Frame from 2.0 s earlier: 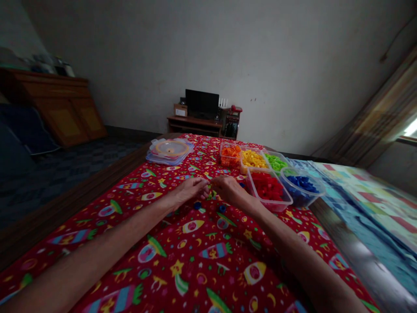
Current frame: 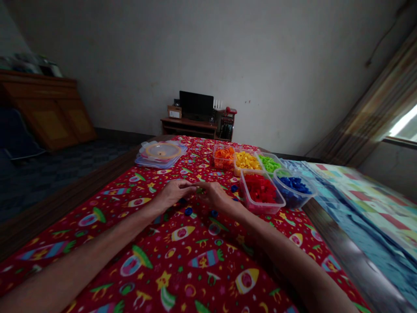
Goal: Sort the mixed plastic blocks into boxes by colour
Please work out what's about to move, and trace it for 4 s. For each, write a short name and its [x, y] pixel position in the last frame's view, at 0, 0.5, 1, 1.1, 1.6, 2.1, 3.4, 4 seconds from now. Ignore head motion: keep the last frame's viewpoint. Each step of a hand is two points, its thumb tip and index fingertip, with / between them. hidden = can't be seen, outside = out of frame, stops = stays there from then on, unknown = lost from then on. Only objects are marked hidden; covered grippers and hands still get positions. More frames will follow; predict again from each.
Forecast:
bunch of green blocks: [200, 190] [247, 161] hidden hidden hidden hidden hidden hidden
left hand: [199, 189]/[195, 192] [191, 180]/[191, 185] [187, 183]/[189, 188] [187, 184]/[189, 188] [188, 197]/[192, 194] [185, 197]/[187, 197] [192, 194]/[191, 196] [191, 205]/[193, 203]
right hand: [199, 195]/[191, 191] [245, 166]/[241, 165] [274, 149]/[271, 147] [274, 150]/[270, 150] [228, 191]/[227, 198] [233, 205]/[231, 209] [248, 155]/[247, 162] [211, 191]/[206, 192]

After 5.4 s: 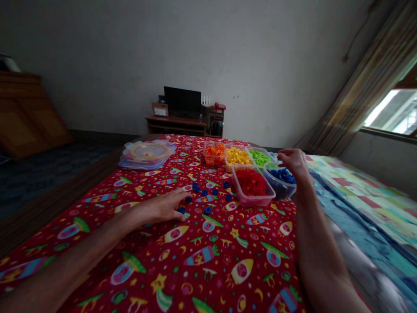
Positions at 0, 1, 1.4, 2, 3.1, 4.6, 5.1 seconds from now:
bunch of blue blocks: [187, 201] [187, 192] [193, 197] [196, 189] hidden hidden hidden
left hand: [184, 217]/[194, 197] [192, 197]/[193, 192] [195, 192]/[196, 196] [202, 197]/[198, 186] [198, 197]/[199, 199] [195, 189]/[199, 189] [203, 183]/[199, 172]
right hand: [278, 156]/[275, 155] [210, 195]/[208, 195] [192, 200]/[190, 201] [199, 203]/[196, 206] [253, 175]/[240, 177] [220, 190]/[216, 188] [200, 193]/[195, 187]

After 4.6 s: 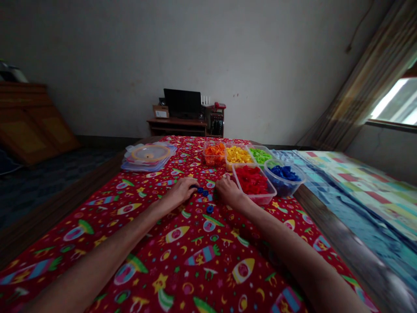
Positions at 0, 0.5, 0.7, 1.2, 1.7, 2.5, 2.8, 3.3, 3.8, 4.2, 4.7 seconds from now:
bunch of blue blocks: [200, 190] [202, 187] [211, 178] hidden hidden hidden hidden hidden hidden hidden hidden
left hand: [196, 189]/[199, 190] [203, 183]/[199, 172] [202, 181]/[202, 177] [200, 193]/[205, 189] [205, 198]/[209, 195] [207, 203]/[211, 198] [206, 188]/[205, 188] [208, 185]/[204, 181] [199, 192]/[203, 193] stops
right hand: [221, 190]/[216, 187] [200, 193]/[194, 188] [210, 180]/[207, 180] [279, 154]/[278, 153] [240, 169]/[234, 171] [218, 194]/[213, 193] [207, 196]/[199, 190] [209, 191]/[206, 193] [271, 158]/[268, 154] [282, 162]/[274, 161] [283, 167]/[277, 165]

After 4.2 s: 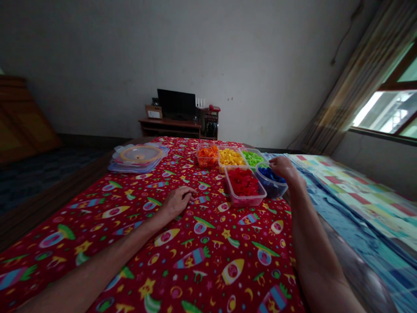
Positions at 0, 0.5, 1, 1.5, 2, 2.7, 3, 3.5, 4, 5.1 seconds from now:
round clear lid with orange rim: [138, 155] [138, 155] [138, 155] [138, 155] [138, 155] [138, 155] [138, 155] [138, 155] [141, 154] [177, 126]
left hand: [190, 195]/[196, 196] [190, 195]/[197, 197] [191, 196]/[197, 197] [192, 196]/[198, 198] [191, 197]/[199, 199] [154, 178]/[160, 173] [179, 196]/[182, 187] [151, 166]/[157, 161] [147, 163]/[146, 165] [156, 127]/[153, 125]
right hand: [272, 165]/[265, 163] [273, 170]/[268, 168] [248, 173]/[242, 175] [233, 171]/[225, 173] [206, 194]/[204, 196] [210, 189]/[210, 193] [188, 213]/[184, 202] [191, 209]/[186, 203] [189, 210]/[187, 205] [216, 179]/[211, 162]

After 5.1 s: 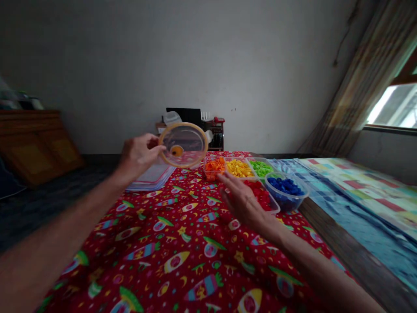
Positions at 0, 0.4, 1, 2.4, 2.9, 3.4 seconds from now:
round clear lid with orange rim: [184, 144] [278, 163] [286, 181] stops
left hand: [165, 147]/[162, 145] [263, 167]/[257, 168] [272, 179]/[270, 184] [246, 167]/[247, 170] unknown
right hand: [226, 195]/[219, 178] [300, 163]/[292, 169] [306, 182]/[301, 185] unknown

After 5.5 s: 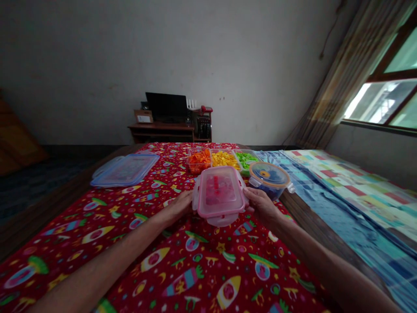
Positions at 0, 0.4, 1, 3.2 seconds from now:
rectangular clear lid with pink rim: [220, 191] [219, 192] [230, 188] [230, 188]
clear box of red blocks: [220, 203] [219, 204] [230, 198] [230, 198]
right hand: [242, 189]/[245, 200] [241, 189]/[240, 199] [251, 190]/[250, 202] unknown

